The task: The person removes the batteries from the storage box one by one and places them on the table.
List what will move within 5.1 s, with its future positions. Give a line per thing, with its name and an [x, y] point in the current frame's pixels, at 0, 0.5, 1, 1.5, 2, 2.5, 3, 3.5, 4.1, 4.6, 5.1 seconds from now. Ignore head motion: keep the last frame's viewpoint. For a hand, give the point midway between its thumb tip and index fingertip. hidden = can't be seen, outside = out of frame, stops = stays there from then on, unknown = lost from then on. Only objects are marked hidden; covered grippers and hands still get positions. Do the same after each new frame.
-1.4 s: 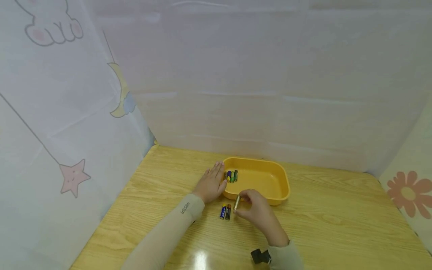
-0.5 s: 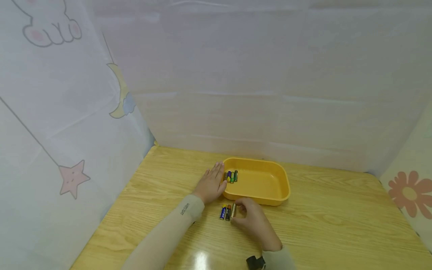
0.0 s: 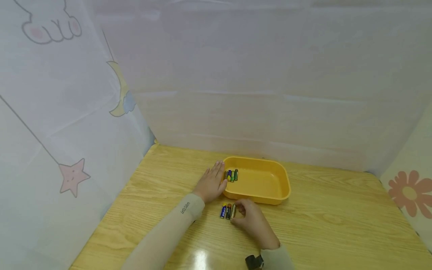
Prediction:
right hand: [236, 215] [237, 215] [237, 215] [237, 214] [237, 214] [236, 214] [240, 208] [246, 198] [244, 187] [244, 182] [244, 177]

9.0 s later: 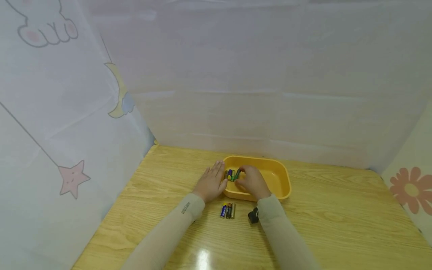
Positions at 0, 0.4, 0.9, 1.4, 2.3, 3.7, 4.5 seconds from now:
dark green battery: [238, 174] [240, 177] [241, 180] [241, 185] [240, 201] [238, 212] [237, 212]
right hand: [242, 176] [245, 178] [246, 182] [246, 186] [245, 204] [242, 215] [241, 215]

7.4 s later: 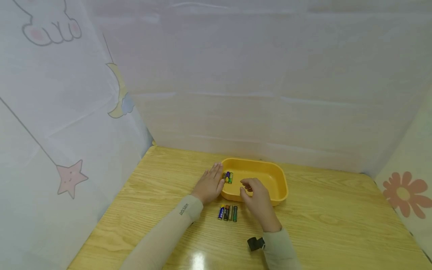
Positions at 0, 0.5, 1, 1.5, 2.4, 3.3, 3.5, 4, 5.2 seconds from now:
green and yellow battery: [231, 178] [231, 178] [231, 178] [231, 178] [231, 179] [231, 179] [232, 179] [233, 179] [239, 182]
right hand: [245, 187] [242, 181] [238, 176] [237, 177] [236, 179] [236, 180] [238, 180] [238, 180] [245, 184]

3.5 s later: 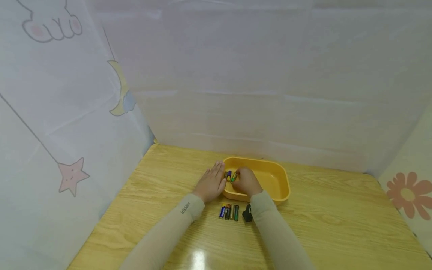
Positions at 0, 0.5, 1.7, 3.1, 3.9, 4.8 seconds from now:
green and yellow battery: [234, 178] [235, 178] [241, 181] [245, 194] [243, 204] [242, 213]
right hand: [239, 179] [240, 179] [246, 183] [250, 197] [249, 208] [247, 216]

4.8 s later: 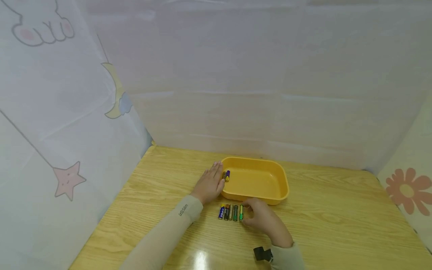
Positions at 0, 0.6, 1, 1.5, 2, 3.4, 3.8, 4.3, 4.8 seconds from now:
right hand: [246, 217] [247, 217] [246, 217] [246, 217] [246, 216] [245, 216] [246, 215] [246, 208] [249, 198]

